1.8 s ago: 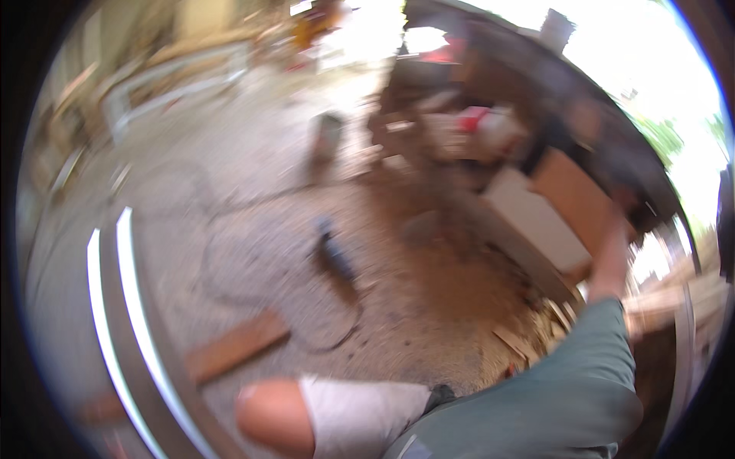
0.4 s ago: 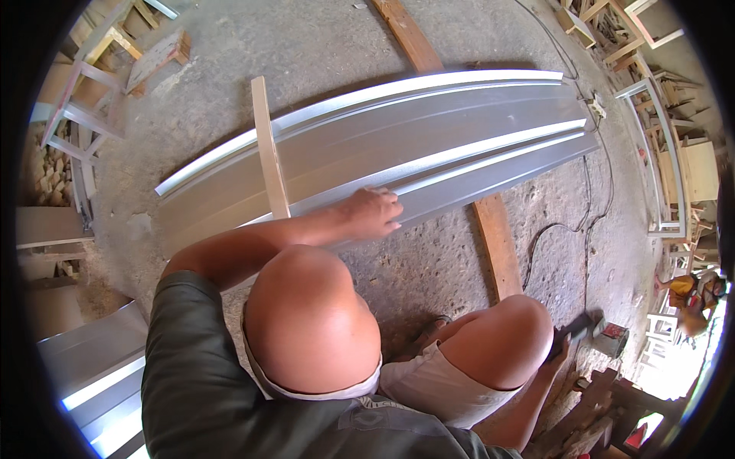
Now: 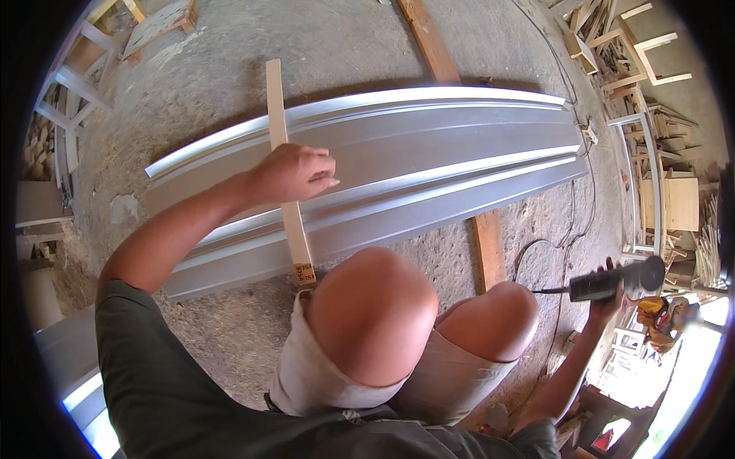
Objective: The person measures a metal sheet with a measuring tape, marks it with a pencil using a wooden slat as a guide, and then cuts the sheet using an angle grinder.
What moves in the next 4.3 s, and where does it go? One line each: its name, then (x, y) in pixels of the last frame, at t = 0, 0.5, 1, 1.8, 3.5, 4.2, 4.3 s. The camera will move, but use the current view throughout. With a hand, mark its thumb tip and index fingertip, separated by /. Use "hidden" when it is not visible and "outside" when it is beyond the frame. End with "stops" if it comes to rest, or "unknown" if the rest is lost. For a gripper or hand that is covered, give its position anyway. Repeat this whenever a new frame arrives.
black corded angle grinder: (614, 281) (500, 213) (434, 219) (546, 313) (533, 231) (513, 231) (512, 230)
left hand: (340, 187)/(332, 178) (463, 264)/(460, 249) (445, 275)/(443, 265) (396, 298)/(404, 289) (366, 256)/(368, 218) (383, 249)/(399, 232) (387, 248)/(403, 232)
right hand: (622, 285)/(614, 267) (498, 215)/(498, 202) (463, 196)/(431, 195) (538, 320)/(551, 299) (541, 241)/(521, 238) (507, 226)/(499, 225) (507, 225)/(498, 225)

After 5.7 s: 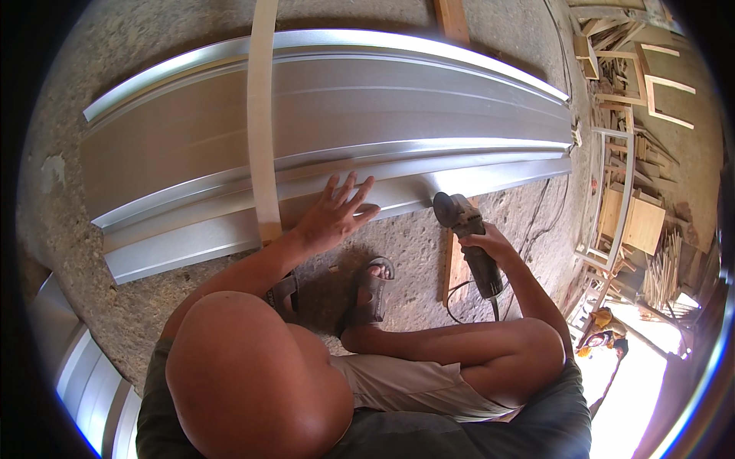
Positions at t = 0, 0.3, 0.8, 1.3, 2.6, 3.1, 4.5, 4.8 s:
black corded angle grinder: (472, 241) (472, 242) (470, 243) (468, 242) (471, 236) (469, 236) (468, 223) (467, 221)
right hand: (463, 241)/(462, 232) (463, 241)/(463, 234) (461, 242)/(460, 234) (460, 241)/(459, 234) (462, 233)/(461, 227) (462, 232)/(460, 225) (460, 220)/(460, 214) (460, 218)/(459, 212)

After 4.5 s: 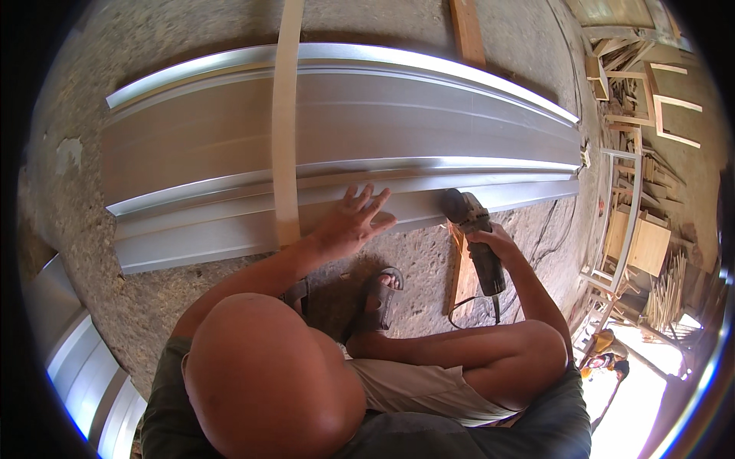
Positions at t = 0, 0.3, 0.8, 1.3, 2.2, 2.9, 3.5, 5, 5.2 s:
black corded angle grinder: (478, 239) (476, 236) (475, 236) (478, 231) (475, 220) (475, 217) (485, 205) stops
right hand: (470, 236)/(470, 230) (470, 234)/(469, 228) (468, 233)/(469, 228) (470, 228)/(468, 224) (468, 217)/(466, 214) (468, 214)/(466, 210) (477, 200)/(475, 196) stops

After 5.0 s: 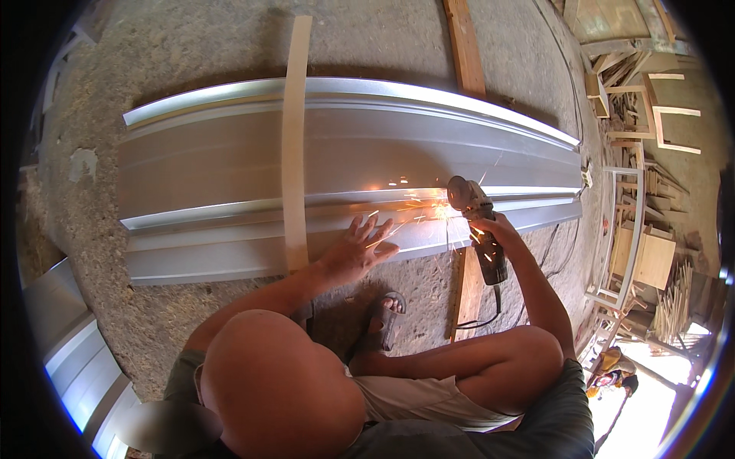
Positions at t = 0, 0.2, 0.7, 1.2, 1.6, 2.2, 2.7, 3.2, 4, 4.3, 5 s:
black corded angle grinder: (481, 228) (481, 228) (479, 227) (479, 225) (479, 223) (479, 225) (479, 222) (479, 218) (481, 208) stops
right hand: (474, 224)/(471, 220) (474, 223)/(473, 223) (472, 222)/(473, 220) (472, 221)/(470, 219) (471, 219)/(471, 218) (471, 223)/(471, 219) (471, 218)/(471, 218) (471, 214)/(471, 213) (474, 202)/(474, 204) stops

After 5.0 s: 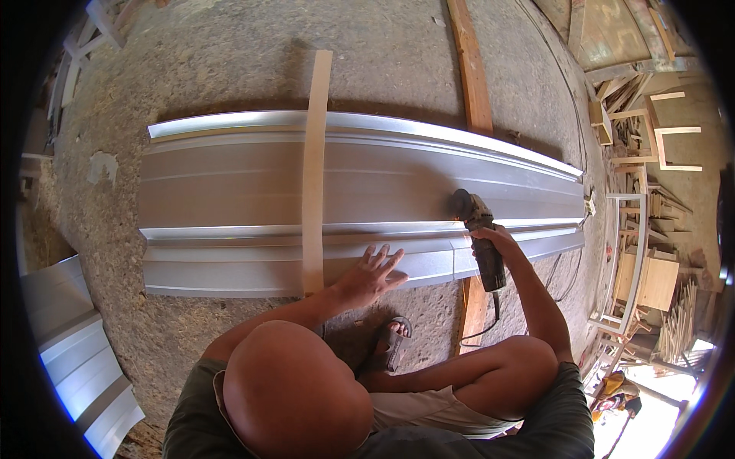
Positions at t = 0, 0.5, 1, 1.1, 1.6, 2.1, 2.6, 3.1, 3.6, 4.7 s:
black corded angle grinder: (482, 238) (482, 234) (481, 229) (481, 229) (480, 227) (480, 223) (481, 215) (481, 210) (484, 203) (482, 191)
right hand: (476, 232)/(475, 235) (475, 229)/(475, 233) (474, 226)/(474, 227) (474, 224)/(475, 226) (474, 221)/(473, 224) (474, 217)/(473, 220) (475, 209)/(475, 212) (477, 202)/(475, 207) (478, 196)/(478, 200) (476, 183)/(476, 189)

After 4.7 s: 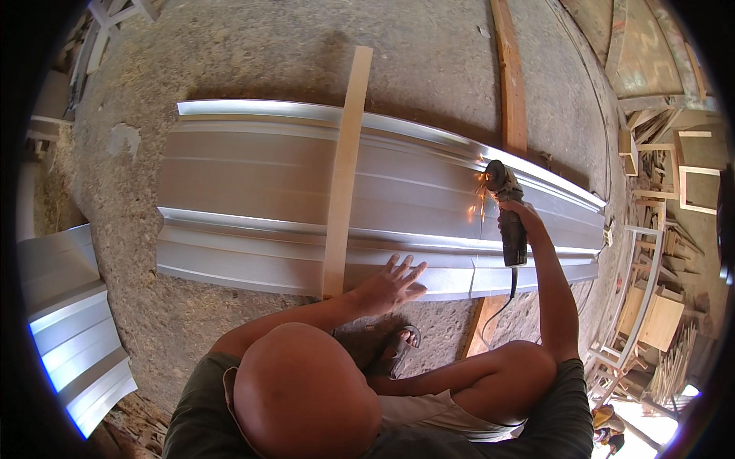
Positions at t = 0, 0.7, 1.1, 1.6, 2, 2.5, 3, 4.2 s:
black corded angle grinder: (509, 211) (509, 202) (510, 202) (519, 272) (504, 301) (500, 299) (501, 300) (496, 291)
right hand: (504, 203)/(502, 208) (505, 195)/(504, 199) (508, 194)/(506, 201) (513, 268)/(511, 264) (500, 296)/(498, 293) (494, 294)/(494, 291) (494, 295)/(493, 291) (490, 284)/(488, 285)

